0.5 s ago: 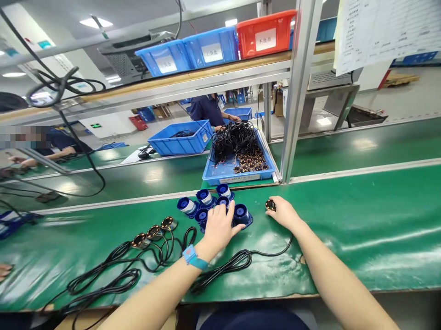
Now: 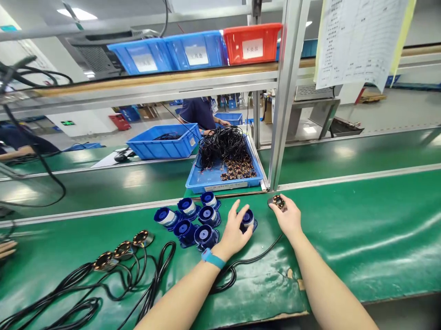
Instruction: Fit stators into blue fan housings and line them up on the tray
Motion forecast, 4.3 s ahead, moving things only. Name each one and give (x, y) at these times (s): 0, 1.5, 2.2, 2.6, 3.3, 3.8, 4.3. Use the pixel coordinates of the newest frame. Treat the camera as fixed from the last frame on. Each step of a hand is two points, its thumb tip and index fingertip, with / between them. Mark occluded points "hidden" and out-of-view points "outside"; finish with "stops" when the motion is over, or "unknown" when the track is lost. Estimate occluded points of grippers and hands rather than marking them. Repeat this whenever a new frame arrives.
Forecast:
stator with black cable: (278, 203) (264, 213) (292, 200) hidden hidden (273, 209) (273, 209)
stator with black cable: (143, 239) (143, 239) (143, 239) (143, 239) (144, 246) (178, 261) (217, 219)
blue fan housing: (247, 221) (260, 219) (287, 208) (264, 213) (267, 214) stops
blue fan housing: (205, 238) (205, 238) (205, 238) (205, 238) (205, 238) (205, 238) (216, 232)
left hand: (251, 226)/(249, 207) (229, 316)/(221, 268) outside/(267, 322) (158, 315)/(175, 285) unknown
right hand: (272, 204)/(278, 196) (251, 226)/(263, 213) (278, 210)/(292, 202) (245, 215)/(259, 198) (159, 253)/(150, 246) (181, 270)/(181, 267) (222, 227)/(228, 220)

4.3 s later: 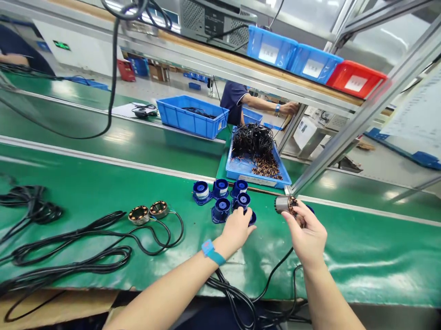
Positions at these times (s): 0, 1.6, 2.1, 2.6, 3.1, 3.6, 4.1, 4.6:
stator with black cable: (159, 209) (159, 209) (159, 209) (159, 209) (214, 235) (232, 242) (280, 238) (232, 228)
blue fan housing: (248, 216) (274, 214) (275, 216) stops
blue fan housing: (221, 211) (221, 211) (221, 211) (221, 211) (221, 211) (221, 211) (221, 211) (228, 231)
left hand: (252, 226)/(251, 212) (259, 247)/(251, 215) (255, 273)/(248, 243) (206, 252)/(196, 234) (251, 326)/(249, 286) (222, 226)/(215, 209) (208, 224)/(223, 204) (235, 243)/(229, 221)
right hand: (284, 213)/(286, 209) (270, 219)/(279, 208) unknown

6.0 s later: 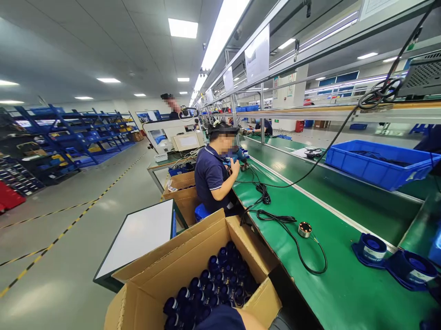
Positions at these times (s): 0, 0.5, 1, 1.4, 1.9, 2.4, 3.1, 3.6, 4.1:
stator with black cable: (305, 229) (305, 229) (305, 229) (305, 229) (327, 259) outside outside outside outside

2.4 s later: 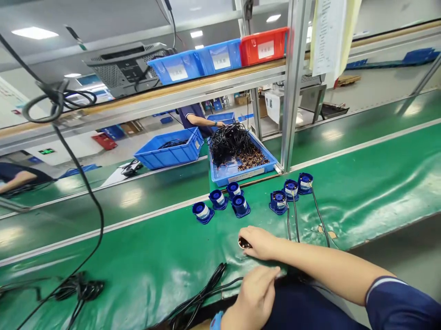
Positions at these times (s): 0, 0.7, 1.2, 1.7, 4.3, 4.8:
stator with black cable: (245, 242) (264, 204) (251, 216) (248, 216) hidden hidden
blue fan housing: (240, 205) (247, 218) (252, 219) (246, 222) hidden hidden
left hand: (268, 282)/(280, 272) (251, 223)/(247, 201) (258, 228)/(237, 200) (246, 297)/(240, 296) unknown
right hand: (245, 254)/(239, 241) (262, 212)/(263, 196) (250, 224)/(247, 213) (246, 226)/(250, 211) (303, 256)/(302, 237) unknown

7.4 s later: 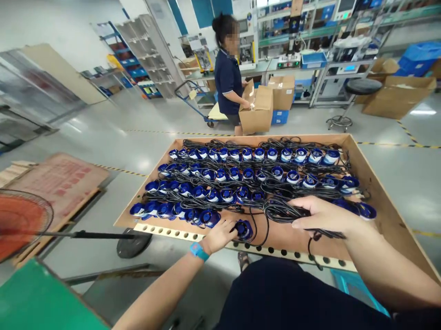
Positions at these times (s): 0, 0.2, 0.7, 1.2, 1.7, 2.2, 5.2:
stator with black cable: (243, 228) (235, 225) (225, 222) hidden hidden hidden hidden
blue fan housing: (243, 230) (238, 227) (235, 226) (239, 229) (240, 227) (240, 228) hidden
left hand: (235, 233)/(234, 234) (233, 229)/(234, 228) (222, 228)/(222, 213) (240, 246)/(245, 230) (241, 239)/(248, 231) (239, 235)/(247, 230) outside/(358, 329)
right hand: (291, 225)/(283, 218) (267, 224)/(261, 212) (251, 197)/(250, 184) (231, 214)/(224, 207) (227, 213)/(228, 215) (226, 210)/(232, 202) unknown

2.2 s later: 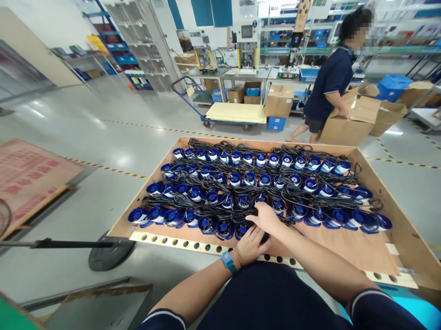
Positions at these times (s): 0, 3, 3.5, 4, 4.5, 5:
stator with black cable: hidden hidden (401, 300) (290, 238) (289, 234) (306, 241)
blue fan housing: hidden hidden outside (288, 252) (292, 237) (307, 243)
blue fan housing: hidden hidden outside (359, 290) (329, 258) (309, 237)
left hand: (262, 243)/(272, 238) outside outside (334, 318)/outside (343, 286)/(343, 306) (338, 270)/(343, 285)

